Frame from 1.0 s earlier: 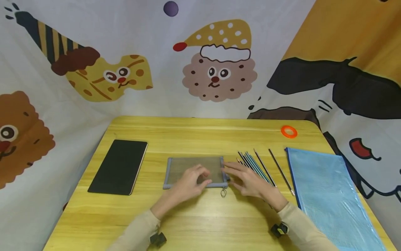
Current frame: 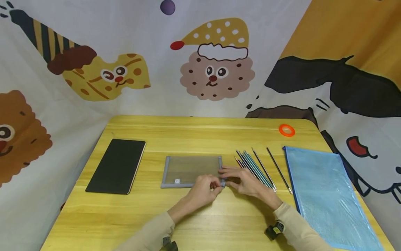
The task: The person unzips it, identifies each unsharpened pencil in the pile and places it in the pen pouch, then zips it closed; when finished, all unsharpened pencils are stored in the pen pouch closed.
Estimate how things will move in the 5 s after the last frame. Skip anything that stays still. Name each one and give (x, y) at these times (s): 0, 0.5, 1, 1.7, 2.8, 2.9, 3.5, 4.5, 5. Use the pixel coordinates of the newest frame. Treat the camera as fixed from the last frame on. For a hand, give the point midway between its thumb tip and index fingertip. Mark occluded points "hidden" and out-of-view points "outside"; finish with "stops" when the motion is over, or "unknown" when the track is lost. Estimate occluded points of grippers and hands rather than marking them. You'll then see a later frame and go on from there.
gray mesh zipper pen pouch: (193, 171) (193, 171) (193, 170) (192, 164) (203, 166) (202, 166) (198, 165) (205, 170) (202, 173)
left hand: (223, 191) (221, 183) (219, 179) (209, 176) (178, 167) (173, 166) (159, 167) (201, 174) (201, 178)
right hand: (224, 182) (225, 182) (226, 176) (226, 175) (231, 168) (233, 167) (234, 163) (235, 166) (234, 168)

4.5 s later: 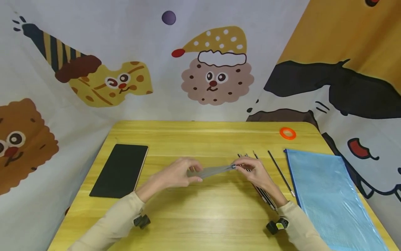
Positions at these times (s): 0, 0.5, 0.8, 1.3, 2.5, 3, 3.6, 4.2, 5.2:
gray mesh zipper pen pouch: (207, 172) (203, 175) (202, 181) (200, 184) (186, 177) (185, 177) (186, 177) (187, 178) (191, 176)
black unsharpened pencil: (281, 173) (281, 173) (281, 173) (281, 173) (281, 173) (278, 172) (279, 172) (274, 165) (244, 145)
left hand: (203, 177) (203, 181) (202, 185) (204, 186) (188, 175) (188, 174) (189, 176) (191, 177) (195, 173)
right hand: (236, 168) (235, 170) (233, 170) (233, 165) (278, 163) (280, 166) (279, 166) (277, 156) (250, 139)

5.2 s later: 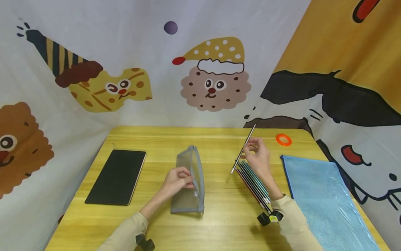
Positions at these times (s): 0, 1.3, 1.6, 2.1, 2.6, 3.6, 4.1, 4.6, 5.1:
black unsharpened pencil: (243, 149) (201, 162) (200, 169) (198, 176) (184, 196) stops
right hand: (248, 145) (202, 160) (200, 166) (199, 172) (201, 171) (253, 160) (256, 173) stops

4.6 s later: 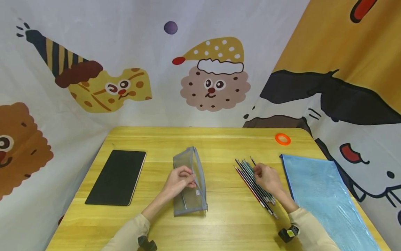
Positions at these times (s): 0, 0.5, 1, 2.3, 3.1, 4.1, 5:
teal unsharpened pencil: hidden (258, 180) (260, 177) (234, 162) (209, 163) (201, 178) (188, 197)
right hand: (256, 174) (255, 174) (256, 169) (237, 152) (212, 155) (203, 170) (215, 165)

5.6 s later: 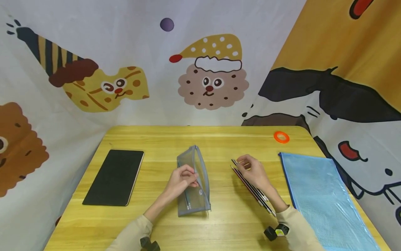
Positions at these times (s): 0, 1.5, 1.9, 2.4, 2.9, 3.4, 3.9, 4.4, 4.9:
dark blue unsharpened pencil: hidden (250, 180) (252, 180) (253, 169) (246, 166) (237, 161) (222, 156) (208, 164) (202, 173)
right hand: (239, 164) (248, 175) (248, 175) (252, 168) (247, 162) (240, 156) (224, 152) (208, 161) (203, 171)

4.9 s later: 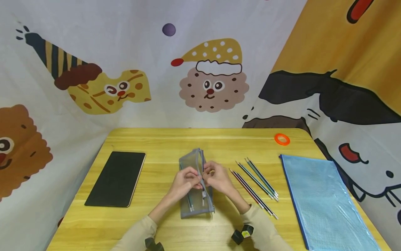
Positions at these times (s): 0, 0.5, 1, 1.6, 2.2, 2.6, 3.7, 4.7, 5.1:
dark blue unsharpened pencil: (203, 175) (190, 198) hidden hidden hidden hidden hidden hidden hidden
black striped unsharpened pencil: (255, 195) (255, 195) (255, 195) (255, 195) (255, 195) (255, 192) (259, 175) (219, 158) (208, 166)
right hand: (204, 173) (202, 176) (215, 169) (239, 168) (251, 183) (258, 192) (260, 172) (222, 157) (210, 166)

